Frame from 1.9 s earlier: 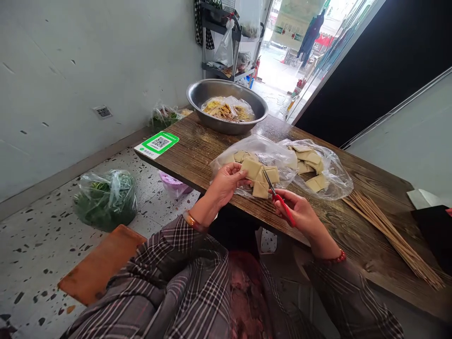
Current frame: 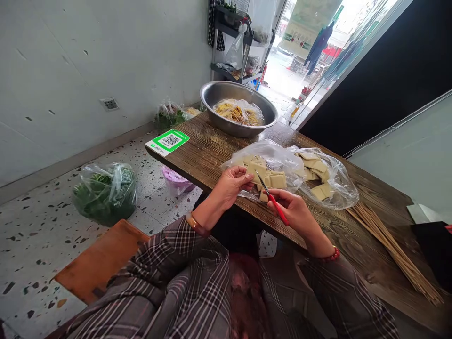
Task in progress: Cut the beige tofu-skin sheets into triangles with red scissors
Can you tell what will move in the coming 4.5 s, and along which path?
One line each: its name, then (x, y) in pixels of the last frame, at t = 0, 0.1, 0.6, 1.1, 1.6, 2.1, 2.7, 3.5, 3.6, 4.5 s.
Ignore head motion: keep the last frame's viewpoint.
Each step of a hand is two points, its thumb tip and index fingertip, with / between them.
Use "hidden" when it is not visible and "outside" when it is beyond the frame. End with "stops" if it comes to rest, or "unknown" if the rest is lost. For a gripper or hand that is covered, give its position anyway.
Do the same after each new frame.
red-handled scissors: (273, 200) (273, 199) (268, 196) (267, 194) (264, 190) (286, 191) (295, 201) (298, 205) (297, 205) (282, 207)
beige tofu-skin sheet: (259, 176) (259, 176) (258, 176) (254, 179) (247, 179) hidden hidden hidden hidden hidden
beige tofu-skin square: (264, 196) (264, 196) (264, 196) (264, 196) (264, 196) (264, 196) (272, 193) (272, 179) (273, 178) (264, 177)
right hand: (264, 202)/(262, 195) (264, 203)/(262, 195) (260, 200)/(258, 194) (258, 199)/(259, 191) (256, 192)/(262, 190) (282, 192)/(283, 191) (293, 202)/(292, 199) (295, 205)/(292, 200) (294, 206)/(290, 199) (277, 214)/(267, 201)

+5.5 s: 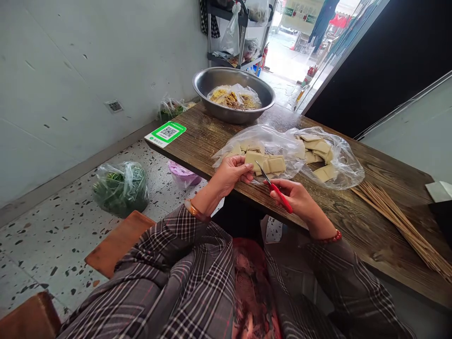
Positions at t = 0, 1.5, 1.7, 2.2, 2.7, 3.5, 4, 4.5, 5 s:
red-handled scissors: (275, 188) (267, 182) (262, 177) (274, 165) (300, 169) (301, 179) (293, 185) (292, 185) (289, 186)
beige tofu-skin square: (256, 163) (251, 164) (248, 161) (237, 149) hidden hidden hidden hidden hidden
beige tofu-skin sheet: (275, 164) (275, 164) (275, 164) (275, 164) (270, 163) (270, 160) (265, 155) (268, 165) (264, 168)
left hand: (259, 166)/(253, 167) (253, 161)/(249, 168) (251, 159)/(247, 167) (242, 151)/(240, 147) (262, 167)/(258, 160) (273, 163)/(266, 162) (273, 156)/(263, 156) (276, 167)/(268, 165) (273, 170)/(267, 169)
right hand: (267, 194)/(263, 186) (257, 188)/(257, 178) (253, 182)/(252, 177) (267, 167)/(264, 163) (298, 173)/(288, 165) (297, 184)/(285, 172) (290, 190)/(278, 182) (288, 190)/(275, 184) (283, 192)/(273, 185)

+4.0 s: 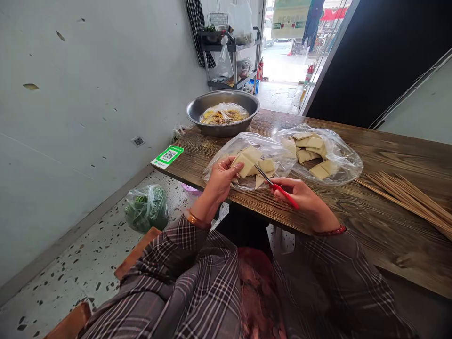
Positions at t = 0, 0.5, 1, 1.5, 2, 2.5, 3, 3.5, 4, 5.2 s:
red-handled scissors: (276, 187) (273, 188) (270, 190) (268, 184) (264, 188) (256, 188) (255, 189) (254, 190) (256, 193) (247, 169)
beige tofu-skin sheet: (244, 163) (235, 173) (225, 176) (224, 175) (208, 164) (200, 165) (196, 169) (200, 174) (198, 174) (187, 162)
left hand: (247, 163)/(242, 164) (251, 172)/(249, 172) (249, 176)/(248, 176) (248, 175)/(247, 176) (237, 166)/(234, 165) (236, 167)/(233, 167) (235, 170)/(231, 176) (237, 178)/(232, 184) (233, 172)/(231, 181) (226, 165)/(225, 172)
right hand: (270, 194)/(264, 187) (266, 193)/(261, 189) (261, 196)/(259, 190) (259, 190)/(259, 185) (254, 194)/(255, 187) (245, 193)/(247, 186) (245, 195)/(247, 191) (246, 198)/(245, 191) (246, 198)/(249, 190) (238, 176)/(242, 171)

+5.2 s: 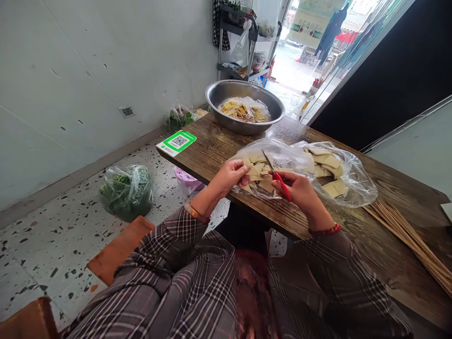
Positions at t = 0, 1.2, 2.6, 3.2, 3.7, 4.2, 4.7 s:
red-handled scissors: (277, 176) (310, 187) (298, 189) (287, 205) (286, 203) stops
beige tofu-skin square: (267, 185) (267, 185) (269, 181) (264, 166) (268, 169) (267, 172) (269, 177)
left hand: (255, 167)/(250, 175) (262, 183)/(266, 181) (261, 186)/(263, 184) (261, 171)/(254, 167) (266, 176)/(257, 172) (266, 177)/(257, 173) (272, 180)/(262, 180)
right hand: (269, 183)/(267, 176) (307, 191)/(296, 179) (295, 195)/(286, 185) (282, 213)/(271, 197) (281, 207)/(268, 195) (278, 208)/(271, 200) (274, 208)/(271, 197)

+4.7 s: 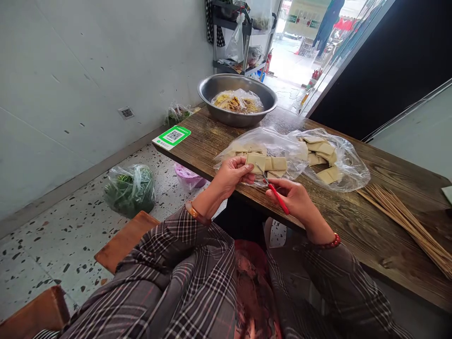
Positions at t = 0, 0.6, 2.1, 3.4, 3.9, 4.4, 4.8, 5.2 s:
red-handled scissors: (273, 188) (271, 188) (286, 169) (306, 171) (309, 171) (314, 169) (298, 181) (291, 181)
beige tofu-skin square: (257, 163) (255, 165) (239, 148) hidden hidden hidden hidden hidden
beige tofu-skin sheet: (277, 164) (277, 164) (277, 164) (277, 164) (275, 162) (284, 159) (266, 153) (259, 154)
left hand: (259, 165)/(252, 167) (257, 163)/(250, 169) (243, 150)/(239, 147) (262, 170)/(261, 158) (262, 169)/(258, 159) (270, 163)/(268, 160) (262, 153)/(256, 149) (258, 158)/(251, 151)
right hand: (263, 192)/(262, 184) (262, 192)/(261, 185) (279, 171)/(275, 167) (303, 173)/(293, 165) (306, 173)/(294, 165) (312, 171)/(299, 163) (294, 186)/(283, 176) (288, 186)/(278, 181)

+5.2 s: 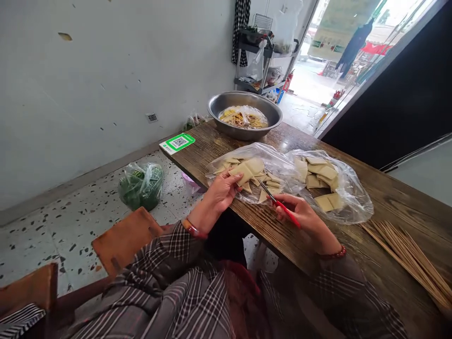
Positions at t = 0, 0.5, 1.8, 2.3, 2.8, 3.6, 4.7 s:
beige tofu-skin sheet: (245, 170) (255, 182) (257, 185) (258, 189) (260, 188) (258, 173) (265, 177)
left hand: (247, 175)/(243, 167) (259, 186)/(250, 180) (267, 191)/(253, 181) (269, 195)/(259, 186) (270, 193)/(261, 184) (263, 178)/(256, 175) (273, 181)/(262, 179)

